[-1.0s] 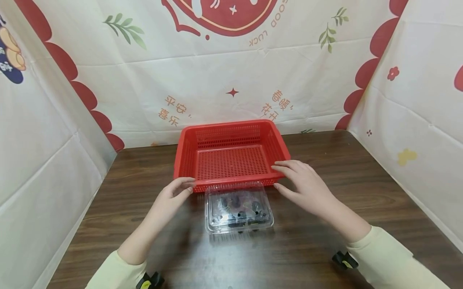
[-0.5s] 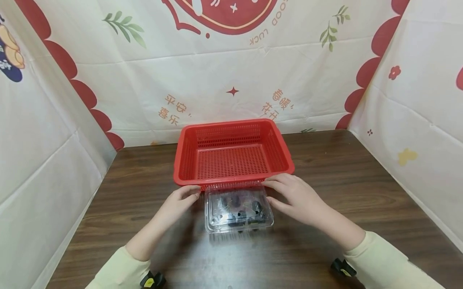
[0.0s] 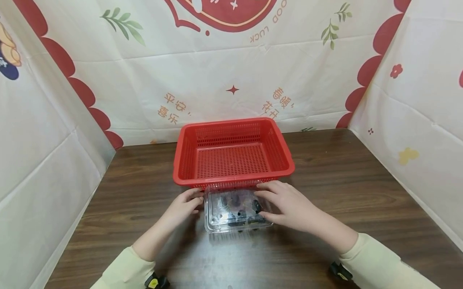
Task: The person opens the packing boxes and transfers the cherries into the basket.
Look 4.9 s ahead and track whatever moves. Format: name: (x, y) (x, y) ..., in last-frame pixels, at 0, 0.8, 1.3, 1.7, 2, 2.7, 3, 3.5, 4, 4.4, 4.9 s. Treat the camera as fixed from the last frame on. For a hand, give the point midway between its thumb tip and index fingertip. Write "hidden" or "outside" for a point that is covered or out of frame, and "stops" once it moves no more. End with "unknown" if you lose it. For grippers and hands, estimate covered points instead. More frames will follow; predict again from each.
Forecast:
clear plastic clamshell box: (238, 208) (237, 210) (237, 210) (238, 212) (238, 213) (240, 215) (244, 217) (246, 220) (244, 221) (247, 220) (248, 218)
left hand: (210, 194) (212, 192) (209, 192) (209, 192) (208, 194) (214, 203) (216, 209) (221, 217) (220, 222) (225, 228) (229, 232)
right hand: (264, 204) (262, 215) (263, 217) (263, 220) (262, 220) (262, 224) (259, 232) (256, 236) (258, 236) (258, 235) (260, 233)

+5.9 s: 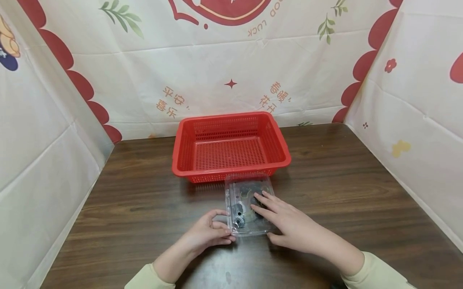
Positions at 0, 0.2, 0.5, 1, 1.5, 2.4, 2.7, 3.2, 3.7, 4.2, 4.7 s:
left hand: (238, 223) (240, 225) (241, 226) (244, 226) (242, 226) (243, 226) (244, 224) (244, 221) (245, 222) (243, 222) (241, 212)
right hand: (267, 221) (267, 220) (263, 221) (250, 232) (250, 234) (250, 240) (250, 238) (247, 235) (252, 233) stops

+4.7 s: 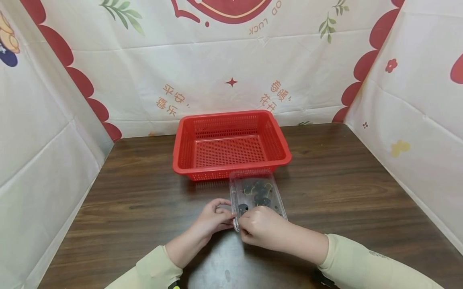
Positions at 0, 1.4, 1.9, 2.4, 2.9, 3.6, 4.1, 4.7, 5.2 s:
left hand: (241, 210) (237, 188) (237, 183) (238, 183) (239, 181) (234, 181) (234, 185) (239, 196) (239, 199)
right hand: (255, 230) (255, 231) (255, 233) (256, 230) (258, 228) (262, 229) (264, 234) (267, 234) (277, 225)

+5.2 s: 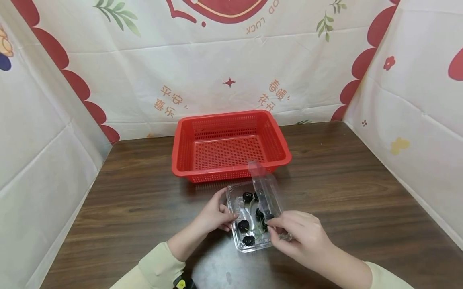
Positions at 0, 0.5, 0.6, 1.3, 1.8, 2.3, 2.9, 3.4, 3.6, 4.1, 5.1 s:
clear plastic clamshell box: (256, 214) (259, 212) (262, 212) (264, 211) (265, 211) (266, 206) (266, 205) (265, 205) stops
pair of dark cherries joined by stems: (247, 233) (247, 233) (247, 233) (247, 233) (247, 233) (247, 233) (247, 233) (247, 233) (247, 233) (247, 233) (244, 221)
left hand: (239, 201) (241, 200) (241, 200) (239, 209) (239, 209) (239, 205) (239, 210) stops
right hand: (278, 227) (301, 223) (305, 223) (337, 221) (347, 224) (350, 217) (348, 216) (343, 217) (347, 212) (312, 198) (267, 218)

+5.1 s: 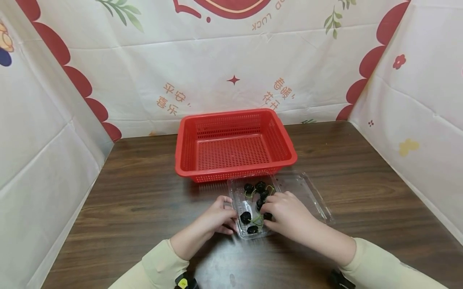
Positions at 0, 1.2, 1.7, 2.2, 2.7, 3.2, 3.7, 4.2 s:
pair of dark cherries joined by stems: (250, 223) (255, 203) (260, 176) (263, 165) (266, 152) (269, 147) (266, 143) (263, 139)
right hand: (271, 219) (273, 200) (277, 172) (279, 159) (282, 145) (282, 138) (279, 132) (277, 129)

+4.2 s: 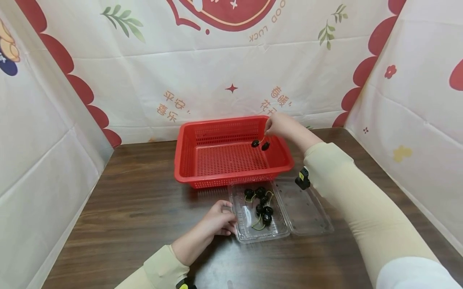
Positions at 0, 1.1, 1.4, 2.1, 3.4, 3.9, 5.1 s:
left hand: (242, 213) (242, 213) (242, 213) (242, 213) (236, 204) (229, 183) (192, 149)
right hand: (274, 135) (271, 131) (268, 135) (267, 138) (265, 135) (265, 143) (272, 179)

